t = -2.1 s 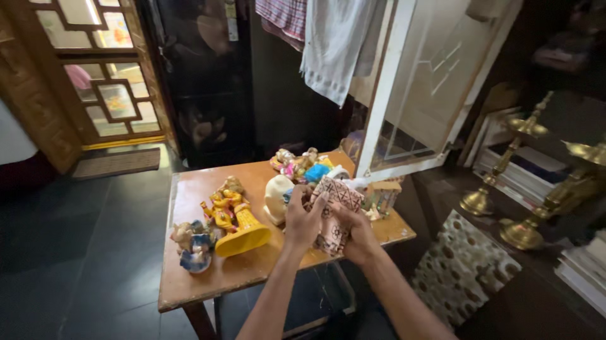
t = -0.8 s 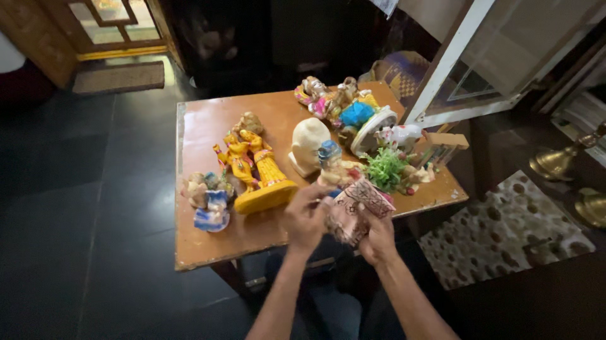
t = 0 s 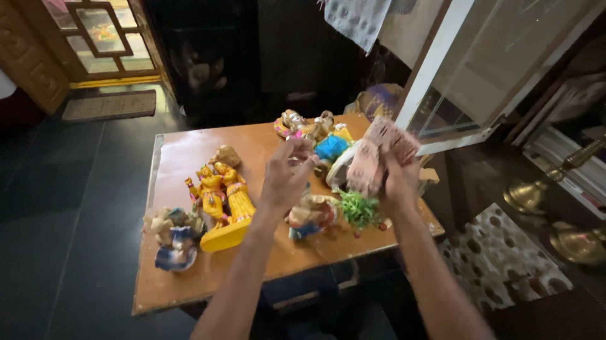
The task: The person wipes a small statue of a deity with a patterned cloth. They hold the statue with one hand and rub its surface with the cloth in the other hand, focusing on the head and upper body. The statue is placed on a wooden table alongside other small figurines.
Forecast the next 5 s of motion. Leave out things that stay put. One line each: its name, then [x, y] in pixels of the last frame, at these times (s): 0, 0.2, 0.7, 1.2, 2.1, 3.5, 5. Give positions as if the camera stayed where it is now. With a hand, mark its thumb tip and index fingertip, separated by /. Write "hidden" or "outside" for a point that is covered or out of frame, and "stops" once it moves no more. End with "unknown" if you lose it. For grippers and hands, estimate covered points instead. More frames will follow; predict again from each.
pink patterned cloth: [381, 154] [371, 115] [330, 136] [332, 128] [336, 109] [384, 263] [343, 225]
deity statue with pink and yellow halo: [322, 142] [322, 142] [321, 147] [320, 142] [310, 112] [340, 226] [318, 194]
left hand: [314, 157]/[309, 144] [306, 151]/[300, 142] [315, 139]/[308, 134] [312, 141]/[303, 139] [308, 122]/[304, 119] [348, 293]/[325, 225] [312, 248]/[297, 201]
right hand: [385, 148]/[391, 142] [371, 111]/[376, 103] [333, 129]/[339, 124] [332, 132]/[335, 125] [330, 105]/[336, 99] [378, 248]/[379, 235] [340, 224]/[357, 200]

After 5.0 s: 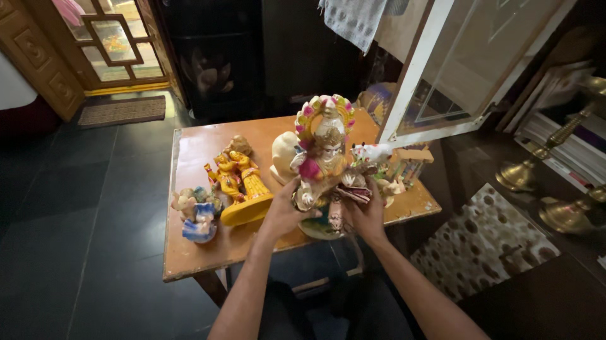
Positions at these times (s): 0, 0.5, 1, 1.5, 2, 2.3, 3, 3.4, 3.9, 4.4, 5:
pink patterned cloth: [348, 198] [343, 191] [378, 197] [412, 100] [306, 117] [302, 139] [316, 102] [314, 91] [365, 67] [308, 92] [311, 94]
deity statue with pink and yellow halo: [325, 170] [320, 163] [324, 159] [320, 161] [322, 164] [321, 165] [315, 161] [319, 161] [322, 160] [317, 159] [315, 163]
left hand: [322, 215]/[307, 175] [316, 205]/[304, 170] [332, 185]/[289, 138] [333, 175]/[300, 143] [327, 178]/[298, 145] [332, 180]/[319, 158] [326, 172]/[306, 145] [330, 177]/[302, 151] stops
right hand: [345, 198]/[361, 175] [339, 187]/[351, 166] [399, 183]/[394, 178] [413, 106]/[419, 94] [298, 149]/[289, 129] [301, 166]/[284, 154] [312, 131]/[301, 117] [301, 132]/[291, 117] [360, 67]/[360, 45] [310, 102]/[302, 86] [312, 129]/[295, 109]

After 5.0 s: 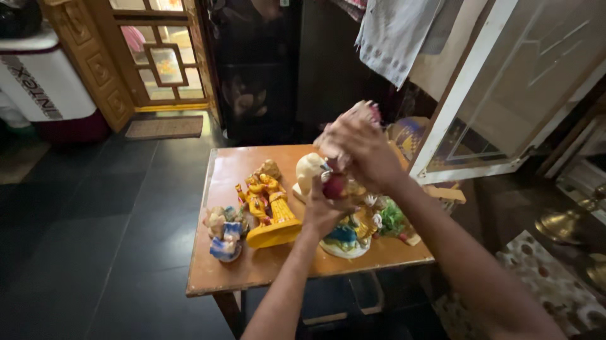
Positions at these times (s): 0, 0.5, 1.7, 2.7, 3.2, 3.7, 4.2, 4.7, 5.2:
pink patterned cloth: [348, 126] [357, 126] [344, 152] [392, 141] [390, 157] [379, 143] [409, 136] [367, 149] [384, 158]
left hand: [360, 207]/[331, 178] [361, 205]/[333, 179] [360, 206]/[333, 178] [363, 206]/[332, 173] [359, 205]/[328, 174] [367, 177]/[332, 138] [365, 184]/[331, 151] [357, 183]/[344, 157] [362, 186]/[334, 160]
right hand: [346, 158]/[331, 139] [354, 150]/[341, 121] [342, 190]/[333, 168] [390, 146]/[386, 136] [388, 160]/[387, 153] [375, 150]/[377, 131] [399, 137]/[408, 119] [346, 186]/[333, 172] [370, 155]/[371, 140]

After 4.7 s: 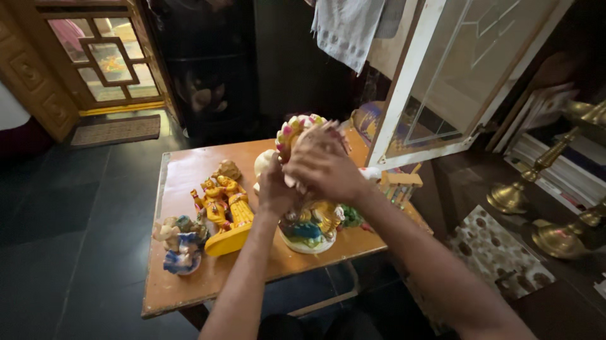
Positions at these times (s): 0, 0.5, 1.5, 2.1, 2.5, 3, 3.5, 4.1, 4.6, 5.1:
pink patterned cloth: [317, 144] [334, 151] [383, 161] [317, 202] [318, 141] [284, 197] [403, 136] [317, 192] [328, 196] [303, 215]
left hand: [312, 179]/[296, 152] [318, 181]/[287, 157] [314, 207]/[288, 175] [304, 224]/[291, 187] [308, 218]/[293, 190] [307, 226]/[299, 197] [305, 219]/[287, 188] [310, 217]/[294, 194] [308, 221]/[294, 196] [285, 197]/[300, 193]
right hand: [300, 184]/[283, 171] [320, 150]/[320, 134] [396, 153]/[376, 145] [305, 224]/[291, 207] [292, 170]/[284, 156] [284, 222]/[274, 192] [404, 141]/[425, 137] [316, 212]/[312, 190] [351, 206]/[365, 192] [304, 235]/[296, 215]

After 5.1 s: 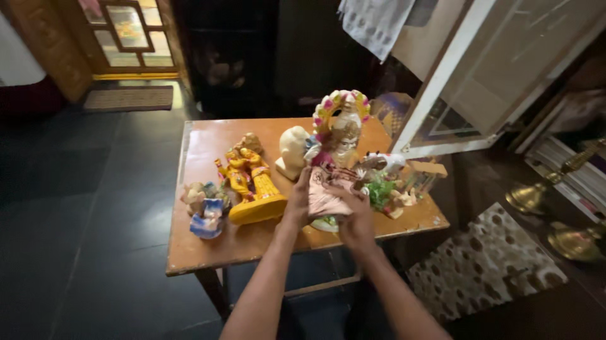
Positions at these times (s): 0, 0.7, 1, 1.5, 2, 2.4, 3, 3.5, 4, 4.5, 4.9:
pink patterned cloth: [330, 192] [323, 184] [360, 159] [318, 182] [394, 153] [333, 195] [363, 175] [408, 175] [358, 186] [339, 197] [417, 181]
left hand: [313, 174]/[324, 171] [334, 200]/[322, 171] [331, 196]/[320, 167] [329, 196]/[332, 183] [329, 197]/[316, 162] [333, 195]/[319, 165] [329, 200]/[315, 166] [331, 198]/[320, 168] [326, 195]/[315, 165] [326, 192]/[318, 163] [335, 197]/[319, 166]
right hand: [330, 211]/[325, 191] [324, 197]/[323, 173] [350, 168]/[354, 153] [323, 190]/[315, 173] [385, 158]/[385, 143] [328, 203]/[321, 188] [373, 194]/[363, 160] [398, 180]/[400, 167] [363, 199]/[363, 181] [348, 205]/[338, 187] [399, 186]/[403, 178]

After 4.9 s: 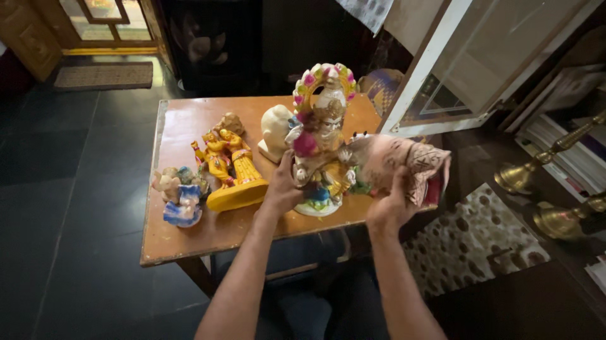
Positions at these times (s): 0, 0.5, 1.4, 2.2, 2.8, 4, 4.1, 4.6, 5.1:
pink patterned cloth: [405, 167] [334, 186] [342, 197] [351, 216] [301, 219] [298, 142] [302, 153] [286, 172] [274, 171]
left hand: [319, 185]/[301, 152] [311, 180]/[300, 147] [319, 185]/[302, 151] [321, 184]/[303, 149] [316, 186]/[298, 150] [308, 156]/[314, 137] [314, 171]/[324, 146] [291, 196]/[291, 171] [283, 178]/[285, 156]
right hand: [387, 172]/[391, 164] [336, 188]/[330, 178] [340, 213]/[343, 193] [355, 223]/[356, 207] [302, 225]/[308, 211] [333, 149]/[343, 132] [331, 146]/[342, 130] [329, 146]/[344, 131] [331, 146]/[346, 134]

